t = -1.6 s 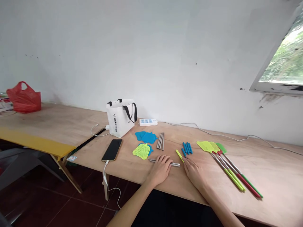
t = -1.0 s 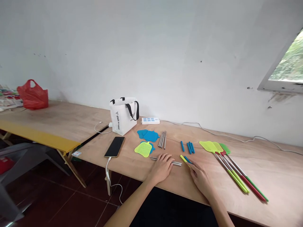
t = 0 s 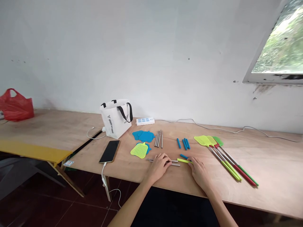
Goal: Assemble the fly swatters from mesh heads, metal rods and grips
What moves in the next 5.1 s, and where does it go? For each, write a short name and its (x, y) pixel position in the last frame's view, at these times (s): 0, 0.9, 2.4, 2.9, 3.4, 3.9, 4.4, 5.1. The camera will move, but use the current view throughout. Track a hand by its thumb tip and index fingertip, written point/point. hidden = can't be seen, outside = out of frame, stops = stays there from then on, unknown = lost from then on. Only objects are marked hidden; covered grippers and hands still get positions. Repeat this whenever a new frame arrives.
yellow-green grip: (183, 161) (182, 162) (181, 161) (174, 164) (176, 160) stops
blue grip: (184, 157) (184, 157) (184, 157) (184, 157) (186, 155) (187, 159) (185, 161) (177, 166)
right hand: (190, 163)/(186, 162) (189, 163)/(185, 163) (189, 163)/(183, 161) (182, 168)/(176, 164) (190, 162)/(187, 159) (194, 159)/(190, 157) (192, 159)/(188, 158) (184, 164)/(180, 165)

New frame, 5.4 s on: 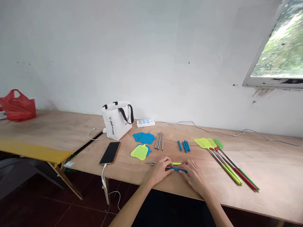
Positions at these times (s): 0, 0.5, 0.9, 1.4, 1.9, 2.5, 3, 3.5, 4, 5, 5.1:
yellow-green grip: (177, 164) (177, 165) (177, 166) (177, 166) (185, 169) (196, 172) (200, 170) (200, 169) (206, 176) (208, 180) (201, 173)
telescopic metal rod: (161, 164) (163, 164) (163, 165) (163, 166) (167, 165) (174, 163) (177, 156) (176, 157) (178, 163) (180, 165) (178, 161)
telescopic metal rod: (161, 166) (163, 165) (165, 167) (164, 169) (167, 167) (172, 163) (170, 167) stops
yellow-green mesh head: (140, 153) (140, 153) (141, 152) (140, 151) (150, 146) (154, 147) (156, 149) (156, 149) (160, 152) (166, 155) (160, 152)
left hand: (174, 170)/(174, 169) (170, 165)/(171, 165) (141, 153)/(139, 147) (140, 153)/(139, 142) (151, 145)/(150, 144) (153, 145)/(153, 142) (155, 146)/(153, 143) (155, 146)/(153, 144) (160, 150)/(158, 147) (163, 152)/(163, 149) (158, 149)/(157, 147)
right hand: (180, 171)/(177, 167) (184, 167)/(181, 168) (182, 170)/(179, 167) (177, 173)/(173, 169) (178, 170)/(174, 165) (181, 167)/(178, 167) (185, 164)/(181, 158) (184, 164)/(180, 160) (182, 167)/(178, 161) (180, 167)/(176, 161) (180, 167)/(176, 159)

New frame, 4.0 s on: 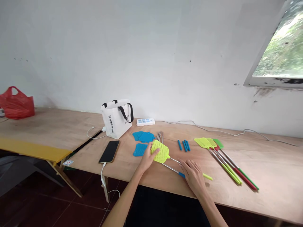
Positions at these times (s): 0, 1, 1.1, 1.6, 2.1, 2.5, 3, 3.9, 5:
yellow-green grip: (206, 176) (209, 180) (202, 173) (192, 165) stops
blue grip: (182, 175) (182, 175) (182, 175) (182, 175) (180, 174) (180, 174) (196, 173) (203, 177) (209, 177)
telescopic metal rod: (170, 168) (170, 168) (170, 168) (170, 168) (167, 167) (167, 167) (171, 162) (177, 167) (183, 163)
yellow-green mesh head: (160, 152) (167, 155) (161, 151) (150, 158) stops
blue mesh head: (140, 150) (140, 150) (140, 150) (141, 146) (140, 150) (134, 153) (137, 140) (161, 151) (167, 153)
left hand: (160, 149)/(158, 146) (164, 152)/(163, 148) (158, 148)/(157, 147) (142, 151)/(144, 148) (139, 153)/(136, 145) (132, 157)/(128, 146) (141, 138)/(139, 139) (162, 147)/(158, 146) (167, 153)/(164, 148)
right hand: (182, 166)/(178, 160) (180, 166)/(176, 161) (180, 166)/(176, 158) (175, 171)/(173, 170) (175, 171)/(173, 172) (176, 170)/(173, 172) (183, 168)/(174, 162) (179, 168)/(173, 164) (188, 168)/(177, 158)

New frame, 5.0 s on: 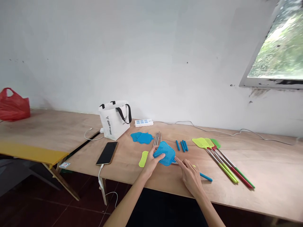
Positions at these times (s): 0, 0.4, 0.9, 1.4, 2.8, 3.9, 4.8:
blue grip: (205, 177) (205, 176) (206, 177) (210, 182) (203, 179) hidden hidden
telescopic metal rod: (179, 163) (180, 164) (180, 164) (182, 164) (178, 167) (169, 165) (168, 164)
yellow-green mesh head: (144, 159) (144, 159) (144, 159) (144, 159) (144, 159) (153, 154) (154, 152)
blue mesh head: (164, 153) (164, 153) (164, 152) (166, 153) (162, 158) (151, 162) (153, 160)
left hand: (165, 154)/(162, 149) (163, 152)/(160, 148) (164, 152)/(160, 148) (168, 155)/(165, 150) (166, 162)/(161, 162) (154, 159)/(154, 155) (154, 155)/(154, 149)
right hand: (186, 169)/(175, 159) (186, 169)/(175, 156) (186, 168)/(176, 156) (185, 167)/(177, 158) (178, 169)/(172, 164) (177, 166)/(175, 165) (179, 166)/(174, 161)

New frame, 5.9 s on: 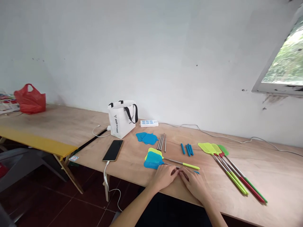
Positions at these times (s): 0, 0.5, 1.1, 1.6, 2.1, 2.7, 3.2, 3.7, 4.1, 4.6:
blue grip: (195, 172) (194, 171) (195, 173) (194, 171) (194, 172) (194, 172) (185, 171) (185, 171) (186, 175) hidden
blue mesh head: (154, 160) (153, 160) (153, 161) (154, 160) (153, 160) (154, 161) (153, 163) (155, 153) stops
left hand: (178, 171)/(176, 176) (177, 171)/(177, 173) (177, 171)/(177, 173) (178, 171)/(178, 173) (177, 171)/(177, 174) (177, 171)/(177, 173) (178, 171)/(177, 173) (179, 167)/(178, 174) (178, 166)/(176, 176) (176, 162)/(175, 177)
right hand: (182, 172)/(178, 174) (181, 172)/(178, 173) (181, 172)/(178, 174) (181, 172)/(178, 174) (183, 173)/(177, 171) (182, 172)/(178, 173) (183, 170)/(181, 169) (184, 169)/(183, 170) (182, 171)/(178, 168) (183, 171)/(179, 168)

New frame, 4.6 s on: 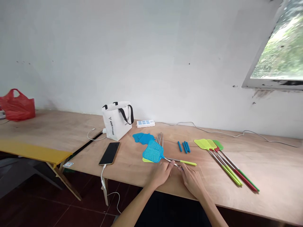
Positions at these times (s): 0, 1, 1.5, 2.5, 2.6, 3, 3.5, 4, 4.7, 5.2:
blue grip: hidden hidden (202, 184) (207, 172) (207, 172) (207, 172) (208, 176) (198, 181) (193, 188) (194, 184)
telescopic metal rod: (173, 163) (166, 158) (170, 162) (159, 157) (159, 156) (158, 158) (160, 160) (159, 163) (164, 170) (166, 164)
blue mesh head: (153, 152) (141, 142) (145, 145) (107, 138) (106, 139) (105, 141) (112, 143) (122, 145) (138, 153) (142, 146)
left hand: (174, 160)/(173, 175) (155, 145)/(160, 153) (163, 151)/(167, 159) (119, 139)/(128, 142) (116, 140)/(126, 144) (115, 142)/(126, 149) (124, 144)/(133, 154) (135, 149)/(142, 158) (150, 155)/(155, 165) (160, 155)/(165, 161)
right hand: (181, 169)/(177, 166) (180, 168)/(177, 168) (179, 168)/(177, 169) (191, 167)/(192, 172) (191, 167)/(193, 173) (190, 168)/(193, 174) (188, 169)/(190, 175) (175, 171)/(178, 176) (167, 173)/(171, 177) (171, 168)/(172, 170)

